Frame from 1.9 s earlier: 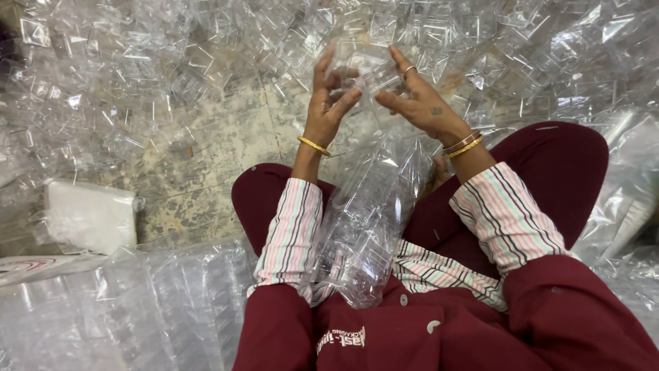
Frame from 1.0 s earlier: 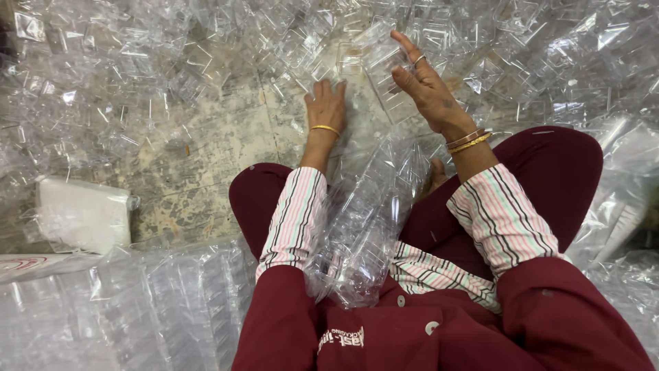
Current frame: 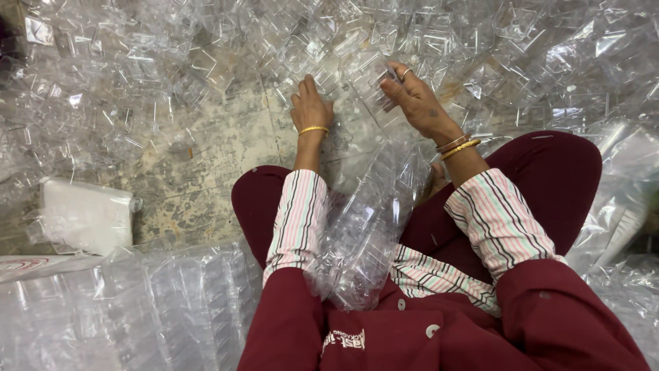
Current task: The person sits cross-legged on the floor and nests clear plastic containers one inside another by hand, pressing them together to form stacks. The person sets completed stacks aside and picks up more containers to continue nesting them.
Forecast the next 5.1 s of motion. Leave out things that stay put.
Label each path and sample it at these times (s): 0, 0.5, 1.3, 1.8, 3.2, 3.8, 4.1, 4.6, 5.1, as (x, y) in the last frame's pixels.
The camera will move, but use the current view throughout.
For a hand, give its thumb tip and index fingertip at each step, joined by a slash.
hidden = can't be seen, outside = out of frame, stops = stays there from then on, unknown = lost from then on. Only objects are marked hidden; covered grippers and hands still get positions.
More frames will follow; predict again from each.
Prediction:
stack of clear plastic containers: (375, 89) (375, 81) (365, 78) (352, 80) (232, 119) stops
stack of clear plastic containers: hidden hidden hidden hidden hidden (435, 83) (427, 87) (421, 89) (382, 106)
left hand: (333, 101)/(306, 69) (318, 77)/(296, 45) (350, 91)/(349, 60) (355, 111)/(334, 57) (269, 107)/(249, 151) (301, 65)/(293, 51) (318, 71)/(303, 35) (298, 51)/(295, 48) (344, 88)/(346, 98)
right hand: (386, 84)/(381, 69) (380, 87)/(385, 77) (370, 105)/(396, 58) (399, 78)/(408, 43) (414, 117)/(418, 79) (414, 111)/(445, 64) (405, 102)/(429, 69) (401, 105)/(430, 67) (380, 138)/(400, 65)

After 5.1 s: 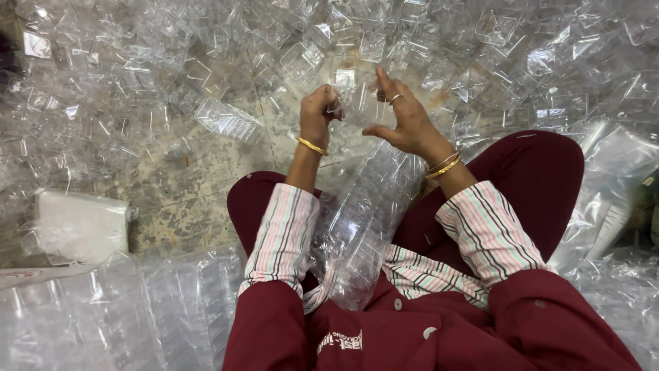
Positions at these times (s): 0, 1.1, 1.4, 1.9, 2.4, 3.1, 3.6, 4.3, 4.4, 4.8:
stack of clear plastic containers: (366, 105) (367, 116) (359, 116) (361, 116) (358, 114) (364, 102) (384, 96) (363, 104) (366, 117) (353, 118)
left hand: (329, 90)/(332, 99) (344, 99)/(348, 94) (340, 99)/(343, 92) (341, 97)/(345, 88) (339, 99)/(339, 99) (359, 100)/(354, 87) (315, 72)/(291, 28) (321, 109)/(339, 55) (340, 120)/(365, 75) (335, 102)/(318, 60)
right hand: (364, 135)/(379, 67) (390, 99)/(360, 102) (374, 113)/(356, 99) (367, 121)/(357, 98) (349, 128)/(364, 85) (367, 108)/(368, 81) (387, 88)/(391, 67) (366, 112)/(367, 85) (365, 125)/(369, 104) (364, 120)/(367, 104)

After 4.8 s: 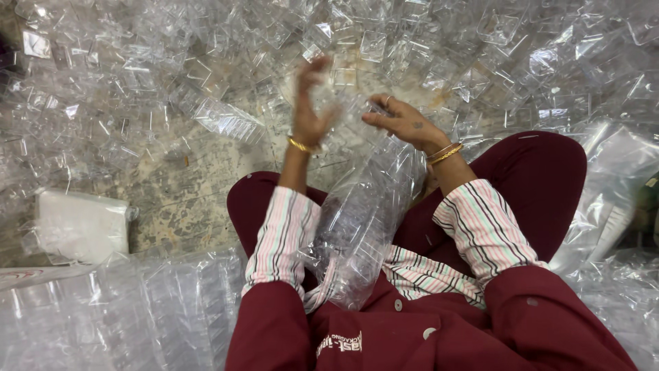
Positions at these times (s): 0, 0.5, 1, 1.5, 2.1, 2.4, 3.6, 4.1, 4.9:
stack of clear plastic containers: (227, 120) (227, 120) (227, 120) (227, 120) (227, 120) (227, 120) (234, 97) (212, 117) (288, 289)
stack of clear plastic containers: (355, 115) (368, 108) (364, 101) (384, 87) (360, 100) (367, 97) (366, 89) (322, 135) (364, 196)
left hand: (338, 98)/(321, 55) (307, 74)/(287, 55) (355, 88)/(337, 50) (357, 98)/(347, 58) (329, 78)/(312, 49) (360, 97)/(339, 61) (253, 78)/(227, 99) (248, 152)/(221, 84) (270, 321)/(225, 266)
right hand: (367, 117)/(369, 102) (373, 106)/(373, 75) (375, 101)/(375, 80) (392, 86)/(389, 68) (373, 107)/(367, 92) (381, 102)/(379, 75) (377, 106)/(383, 64) (346, 165)/(342, 134) (379, 227)/(353, 291)

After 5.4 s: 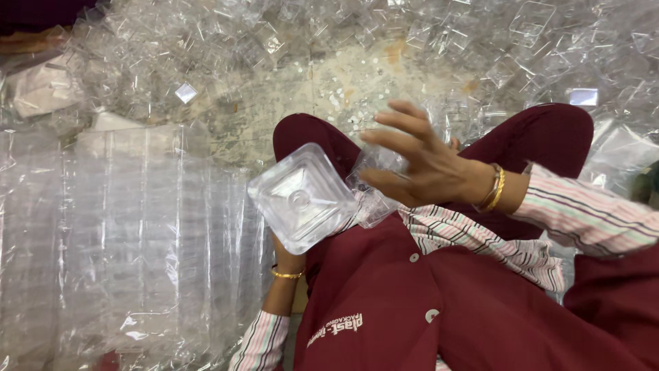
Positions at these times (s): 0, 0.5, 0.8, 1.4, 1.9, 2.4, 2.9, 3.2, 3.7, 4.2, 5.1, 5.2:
stack of clear plastic containers: (302, 199) (330, 231) (324, 219) (301, 227) (301, 240) (306, 217) hidden hidden hidden hidden hidden hidden
clear plastic bag of stacked containers: (389, 170) (385, 170) (385, 165) (381, 150) (352, 161) (347, 161) (344, 165) (349, 166) (343, 152) (120, 222) (152, 242) (152, 242)
left hand: (305, 217)/(292, 197) (316, 265)/(289, 231) (309, 274)/(284, 239) (295, 283)/(295, 257) (274, 254)/(306, 245) (283, 241)/(286, 225) (288, 221)/(290, 207) (307, 213)/(281, 195) (317, 204)/(282, 188) (5, 365)/(23, 340) (286, 273)/(264, 293) (321, 210)/(299, 218)
right hand: (362, 185)/(350, 173) (348, 131)/(352, 128) (343, 143)/(347, 144) (313, 169)/(302, 165) (299, 218)/(278, 209) (288, 206)/(282, 200) (293, 231)/(280, 217) (275, 222)/(274, 205) (277, 273)/(263, 270) (282, 306)/(270, 307) (305, 239)/(302, 235) (335, 200)/(330, 202)

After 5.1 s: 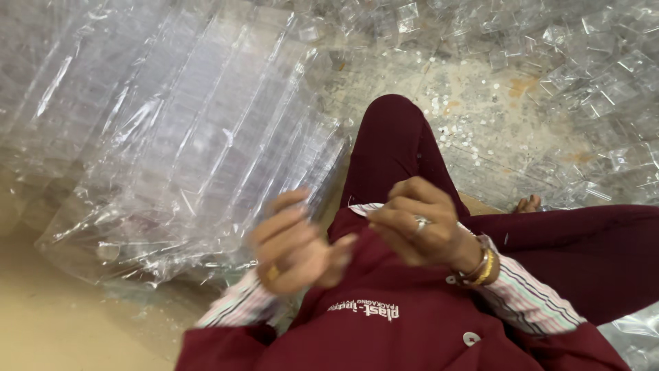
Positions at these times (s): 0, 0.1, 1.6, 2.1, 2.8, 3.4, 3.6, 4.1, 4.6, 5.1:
stack of clear plastic containers: hidden hidden (501, 124) (519, 131) (504, 140) (518, 126) (508, 131) (583, 125) (509, 132) (528, 122)
left hand: (344, 240)/(325, 247) (400, 199)/(382, 195) (503, 113)/(503, 111) (511, 136)/(524, 112) (495, 127)/(496, 122) (503, 126)/(508, 123) (499, 120)/(502, 120) (497, 196)/(526, 170) (499, 119)/(514, 97) (495, 116)/(498, 103)
right hand: (373, 218)/(375, 213) (417, 197)/(415, 196) (492, 156)/(531, 109) (496, 152)/(544, 121) (490, 161)/(515, 128) (511, 136)/(532, 120) (498, 144)/(517, 123) (584, 128)/(588, 119) (496, 147)/(530, 119) (514, 133)/(556, 106)

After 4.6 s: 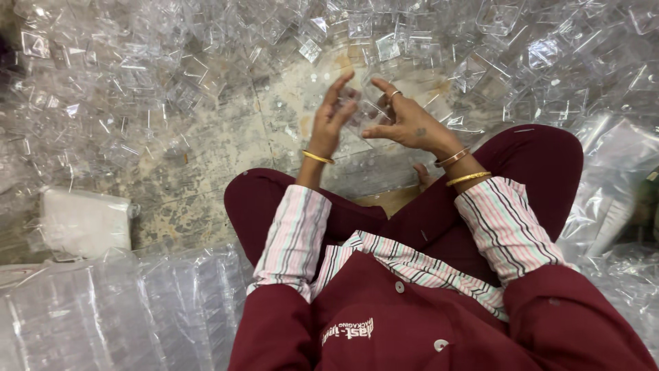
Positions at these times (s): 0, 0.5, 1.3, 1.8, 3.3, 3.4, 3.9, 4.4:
stack of clear plastic containers: (368, 108) (376, 87) (361, 100) (359, 109) (397, 92) (389, 93) (370, 83) (369, 102)
left hand: (351, 104)/(347, 74) (347, 98)/(341, 84) (343, 105)/(341, 95) (341, 107)/(355, 84) (346, 84)/(344, 61) (359, 89)/(366, 66) (349, 80)/(350, 70) (344, 74)/(347, 73)
right hand: (366, 133)/(377, 80) (369, 111)/(386, 59) (357, 128)/(370, 74) (375, 127)/(365, 80) (389, 110)/(405, 59) (385, 117)/(404, 60) (374, 108)/(378, 58) (375, 116)/(374, 70)

